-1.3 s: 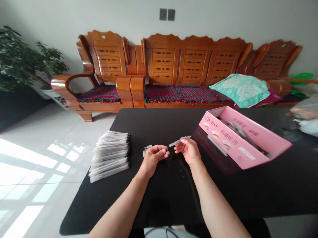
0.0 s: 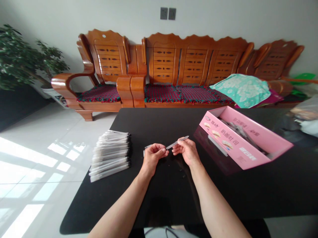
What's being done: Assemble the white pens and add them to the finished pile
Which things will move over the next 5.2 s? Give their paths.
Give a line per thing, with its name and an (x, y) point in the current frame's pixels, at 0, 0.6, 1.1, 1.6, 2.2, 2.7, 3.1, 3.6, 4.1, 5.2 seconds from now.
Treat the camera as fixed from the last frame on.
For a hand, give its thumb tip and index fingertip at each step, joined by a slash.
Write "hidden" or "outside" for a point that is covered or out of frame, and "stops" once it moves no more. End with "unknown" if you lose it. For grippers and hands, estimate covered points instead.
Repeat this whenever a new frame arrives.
small black pen tip: (165, 149) (166, 149) (166, 149) hidden hidden (180, 155) (188, 146) hidden hidden hidden
translucent white pen cap: (149, 146) (149, 146) (149, 146) (149, 146) (149, 146) (149, 145) (152, 144) (156, 143) (163, 145) (165, 147)
left hand: (167, 149)/(165, 148) (165, 145)/(167, 153) (169, 149)/(166, 148) (168, 148)/(166, 148) (170, 151)/(167, 154) (149, 143)/(151, 141) (151, 142)/(152, 142) (155, 141)/(154, 140) (162, 145)/(159, 144) (163, 148)/(166, 148)

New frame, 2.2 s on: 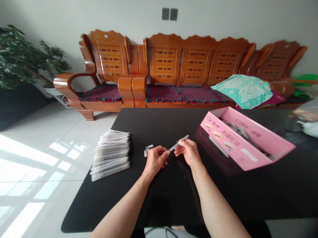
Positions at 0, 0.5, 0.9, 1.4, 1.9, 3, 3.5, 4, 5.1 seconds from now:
white pen barrel: (178, 143) (183, 142) (183, 141) (182, 141) (179, 143) (174, 144) (104, 163) (108, 161) hidden
white pen barrel: (219, 146) (219, 146) (219, 146) (219, 146) (219, 146) (219, 146) (219, 146) (219, 147) (190, 149)
small black pen tip: hidden (181, 156) (189, 146) hidden hidden hidden hidden hidden hidden
translucent white pen cap: (150, 147) (150, 145) (153, 144) (158, 143) (164, 145) (166, 147) hidden hidden hidden
left hand: (171, 151)/(168, 155) (150, 143)/(152, 141) (152, 142)/(153, 142) (156, 141)/(155, 140) (163, 145)/(160, 144) (164, 148)/(167, 149) (97, 167)/(98, 164) (100, 163)/(101, 157) (160, 152)/(162, 152)
right hand: (179, 141)/(179, 143) (183, 140)/(181, 138) (183, 141)/(181, 138) (182, 139)/(181, 139) (179, 142)/(177, 141) (176, 142)/(173, 142) (182, 138)/(178, 139) (205, 141)/(206, 138) (189, 149)/(191, 149)

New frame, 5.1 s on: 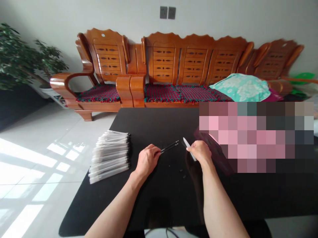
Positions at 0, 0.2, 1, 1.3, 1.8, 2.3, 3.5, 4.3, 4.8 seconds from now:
white pen barrel: (190, 149) (190, 145) (196, 137) (190, 138) (191, 139) (186, 139) (177, 143) stops
small black pen tip: (182, 170) (182, 170) (182, 170) (182, 170) hidden hidden (165, 149) (164, 148) hidden
left hand: (159, 152)/(161, 152) (161, 156)/(161, 156) (160, 153)/(160, 156) (161, 152)/(161, 155) (171, 155)/(173, 156) (178, 165)/(179, 164) (165, 148)/(164, 149) (168, 149)/(164, 150) (167, 149)/(163, 147)
right hand: (188, 149)/(191, 149) (186, 143)/(190, 146) (193, 136)/(193, 138) (189, 136)/(190, 139) (191, 137)/(191, 137) (188, 138)/(186, 138) (177, 142)/(176, 142) stops

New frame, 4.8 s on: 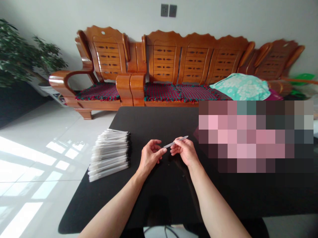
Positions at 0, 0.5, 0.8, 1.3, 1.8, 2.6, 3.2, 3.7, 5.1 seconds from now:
white pen barrel: (175, 142) (175, 141) (179, 141) (180, 144) (182, 138) (178, 141) (176, 143) (176, 143) (105, 162)
translucent white pen cap: hidden hidden hidden (146, 151) (151, 150) (161, 148) (166, 147) (168, 149) hidden
left hand: (166, 148)/(163, 146) (163, 145)/(164, 152) (154, 141)/(153, 138) (150, 153)/(150, 147) (149, 149)/(152, 146) (159, 148)/(161, 147) (164, 150)/(165, 149) (166, 151)/(167, 154) (101, 162)/(103, 155)
right hand: (175, 141)/(175, 141) (175, 141)/(174, 141) (178, 139)/(178, 140) (180, 139)/(177, 138) (181, 137)/(179, 136) (178, 140)/(176, 140) (174, 141)/(173, 142) (174, 141)/(173, 143) (187, 147)/(192, 147)

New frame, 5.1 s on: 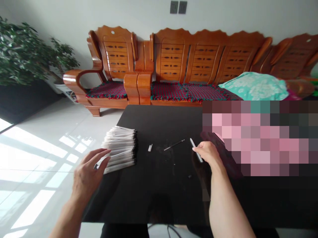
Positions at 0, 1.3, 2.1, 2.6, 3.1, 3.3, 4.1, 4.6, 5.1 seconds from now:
white pen barrel: (196, 150) (201, 137) (202, 138) (196, 138) (194, 138) (189, 139) (185, 140) stops
small black pen tip: (190, 177) (190, 177) (190, 177) (183, 164) (177, 152) (174, 148) stops
left hand: (109, 157)/(111, 151) (166, 150)/(166, 152) (158, 142)/(161, 138) (194, 178)/(195, 175) (178, 152)/(176, 151) (173, 147)/(172, 147) (175, 148)/(172, 148) stops
right hand: (194, 148)/(199, 148) (200, 135)/(201, 137) (201, 137)/(201, 138) (198, 137)/(196, 137) (195, 138)/(194, 138) (190, 139)/(190, 138) (185, 141)/(185, 140) stops

